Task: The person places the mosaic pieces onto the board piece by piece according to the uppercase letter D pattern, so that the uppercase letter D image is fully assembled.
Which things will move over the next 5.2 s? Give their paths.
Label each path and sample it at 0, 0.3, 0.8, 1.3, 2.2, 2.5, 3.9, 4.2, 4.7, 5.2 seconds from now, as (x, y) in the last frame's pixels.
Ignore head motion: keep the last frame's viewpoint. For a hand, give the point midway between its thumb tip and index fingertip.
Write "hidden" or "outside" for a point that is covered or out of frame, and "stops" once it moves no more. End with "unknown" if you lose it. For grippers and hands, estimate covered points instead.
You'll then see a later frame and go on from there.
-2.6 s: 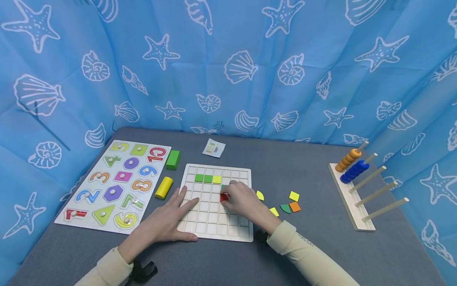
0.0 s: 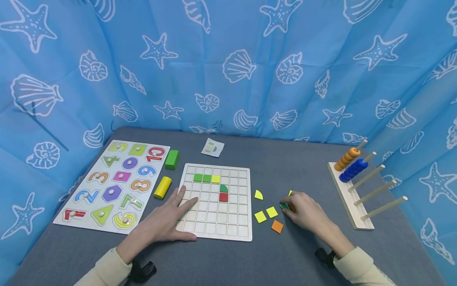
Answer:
green quarter-circle tile: (284, 207) (281, 207) (281, 207) (280, 206) (270, 204) (256, 201) (223, 206) stops
right hand: (285, 209) (283, 209) (281, 209) (279, 209) (270, 206) (257, 203) (224, 208) (225, 208) (225, 208) (233, 202)

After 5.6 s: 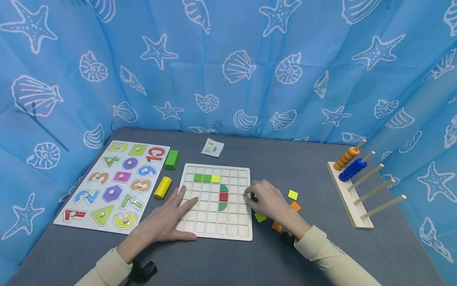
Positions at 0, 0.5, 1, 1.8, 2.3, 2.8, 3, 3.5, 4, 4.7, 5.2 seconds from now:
yellow quarter-circle tile: (259, 196) (260, 196) (260, 197) (259, 202) (257, 202) (250, 202) (247, 203) (231, 206) (212, 214) stops
right hand: (249, 197) (260, 198) (262, 198) (260, 203) (259, 202) (253, 205) (248, 206) (232, 209) (214, 217) stops

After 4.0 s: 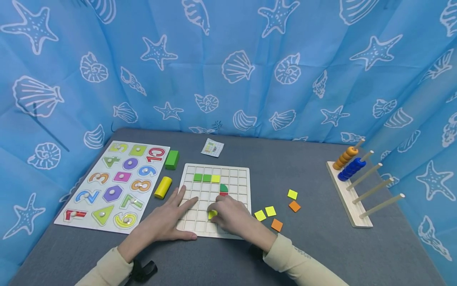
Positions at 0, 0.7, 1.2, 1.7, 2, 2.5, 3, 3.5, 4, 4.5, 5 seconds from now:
right hand: (214, 217) (215, 216) (215, 215) (227, 209) (242, 205) (260, 210) (261, 216) (262, 218) (273, 225) (278, 228) (278, 228)

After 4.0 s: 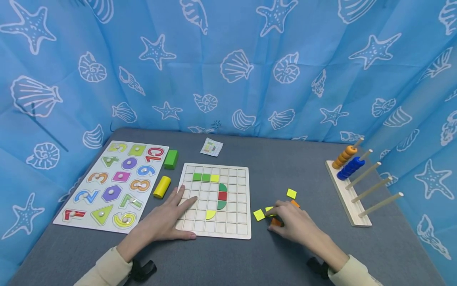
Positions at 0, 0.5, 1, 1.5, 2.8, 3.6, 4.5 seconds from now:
orange square tile: (276, 223) (275, 224) (275, 225) (270, 225) (205, 215) stops
right hand: (272, 224) (277, 227) (277, 227) (272, 227) (208, 216) (205, 215) (205, 213)

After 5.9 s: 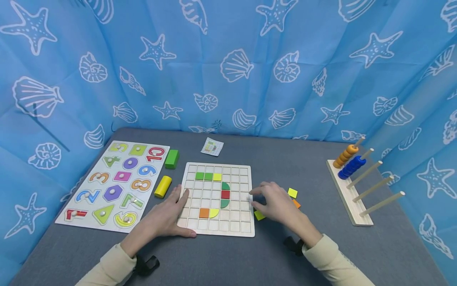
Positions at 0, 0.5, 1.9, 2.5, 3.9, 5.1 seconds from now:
orange square tile: (296, 203) hidden (291, 209) (280, 205) (216, 211) (194, 212)
right hand: (255, 200) (277, 203) (292, 212) (280, 208) (217, 213) (198, 214)

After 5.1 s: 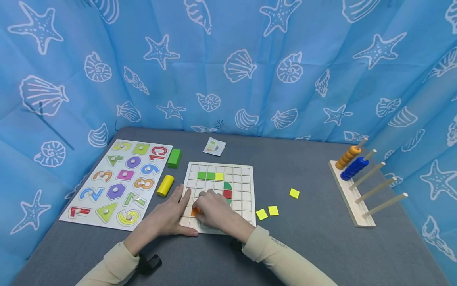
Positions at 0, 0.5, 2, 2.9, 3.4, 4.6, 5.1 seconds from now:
yellow square tile: (261, 214) (261, 214) (262, 214) (262, 218) (262, 219) (248, 209) (232, 204)
right hand: (200, 213) (200, 212) (261, 215) (265, 220) (265, 220) (249, 210) (233, 206)

